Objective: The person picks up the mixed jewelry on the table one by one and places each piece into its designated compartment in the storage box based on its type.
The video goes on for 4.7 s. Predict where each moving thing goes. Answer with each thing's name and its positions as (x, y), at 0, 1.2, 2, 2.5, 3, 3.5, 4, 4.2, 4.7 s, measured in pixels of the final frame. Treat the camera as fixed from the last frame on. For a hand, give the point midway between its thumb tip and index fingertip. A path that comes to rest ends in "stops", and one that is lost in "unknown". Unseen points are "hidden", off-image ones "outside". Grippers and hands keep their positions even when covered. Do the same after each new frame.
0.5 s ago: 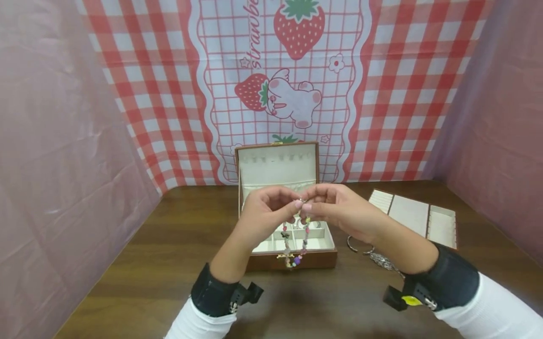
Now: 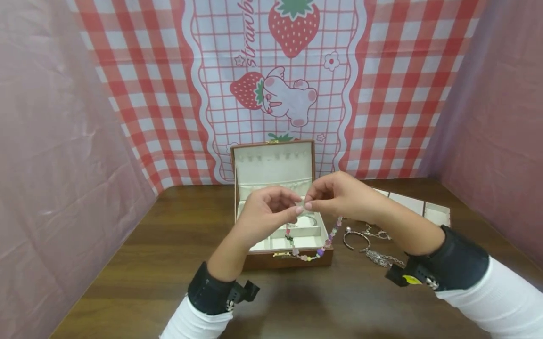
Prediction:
colorful beaded necklace: (312, 235) (314, 172) (304, 177) (297, 172) (295, 171) (295, 179) (294, 181) stops
left hand: (306, 206) (255, 177) (240, 192) (244, 205) stops
right hand: (312, 208) (311, 148) (299, 151) (293, 146) (291, 143) (290, 152) (294, 150) (296, 155) (299, 167)

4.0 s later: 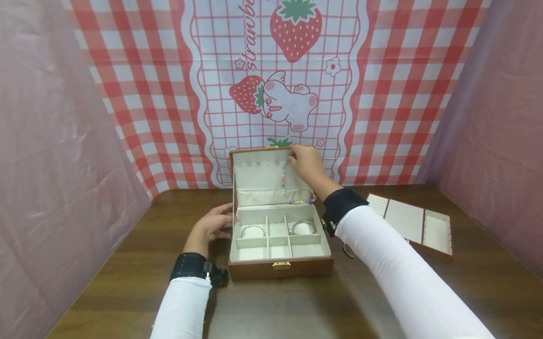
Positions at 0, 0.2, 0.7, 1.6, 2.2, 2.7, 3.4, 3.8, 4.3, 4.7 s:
colorful beaded necklace: (294, 186) (293, 187) (292, 190) (286, 184) (284, 181) (286, 177) (286, 180) (287, 181) (291, 185) (291, 186)
left hand: (243, 211) (243, 211) (243, 211) (243, 210) (243, 210) (243, 210) (240, 206) (243, 186) (271, 173) (277, 183)
right hand: (294, 155) (296, 160) (299, 172) (303, 196) (296, 195) (296, 200) (295, 203) (298, 203) (302, 200) (303, 199)

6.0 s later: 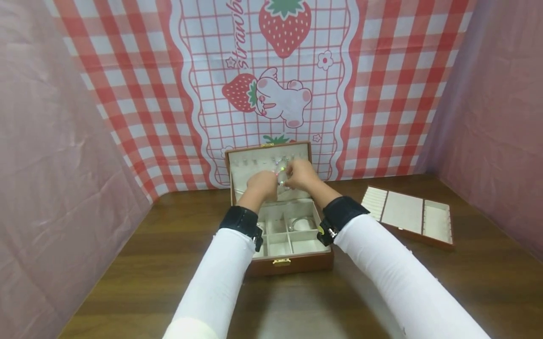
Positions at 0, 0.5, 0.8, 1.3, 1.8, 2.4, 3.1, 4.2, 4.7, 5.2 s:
left hand: (276, 194) (275, 194) (274, 191) (275, 187) (275, 186) (274, 189) (289, 206) (291, 220) (293, 223) (294, 224)
right hand: (291, 179) (295, 190) (300, 190) (301, 182) (316, 184) (336, 192) (350, 202) (362, 223) (363, 233) (364, 233)

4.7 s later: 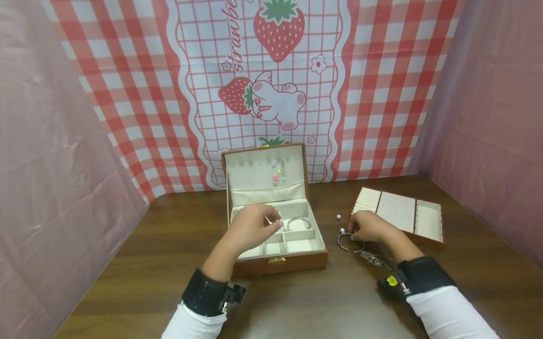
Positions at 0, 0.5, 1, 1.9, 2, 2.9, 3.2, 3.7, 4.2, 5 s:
twisted silver bangle: (350, 242) (350, 243) (347, 236) (319, 222) (317, 221) (293, 203) (279, 187) (279, 180) (286, 197) (296, 219)
left hand: (286, 222) (287, 224) (286, 223) (309, 217) (309, 218) (286, 199) (273, 183) (275, 175) (283, 192) (296, 209)
right hand: (357, 234) (357, 234) (355, 225) (332, 213) (330, 212) (322, 207) (324, 209) (319, 218) stops

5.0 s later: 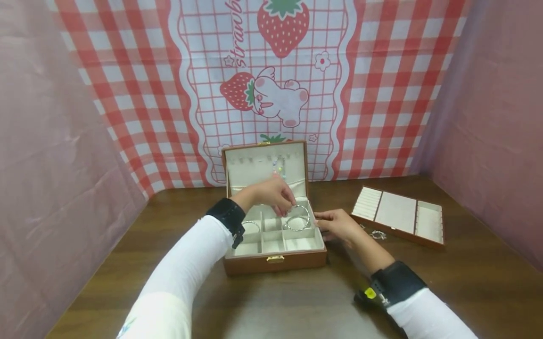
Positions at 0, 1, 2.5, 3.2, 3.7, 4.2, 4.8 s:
twisted silver bangle: (297, 218) (303, 239) (299, 248) stops
left hand: (296, 208) (308, 233) (300, 219) (295, 216) (288, 217) (286, 218) (293, 233)
right hand: (317, 218) (318, 218) (318, 219) (322, 217) (339, 215) (356, 217) (373, 249)

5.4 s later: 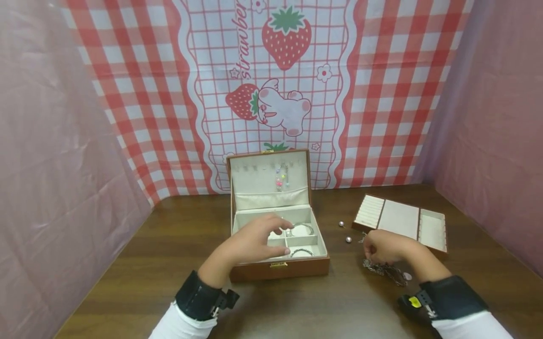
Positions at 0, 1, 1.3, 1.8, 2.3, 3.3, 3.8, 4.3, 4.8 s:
silver chain necklace with pendant: (385, 269) (371, 261) (367, 251) (335, 236) (309, 236) (289, 247) (284, 250) (290, 254) (293, 259)
left hand: (296, 238) (296, 240) (296, 240) (304, 228) (324, 227) (301, 209) (301, 210) (307, 218) (311, 227)
right hand: (375, 259) (365, 228) (363, 216) (347, 204) (324, 205) (315, 230) (299, 233) (312, 216) (308, 223)

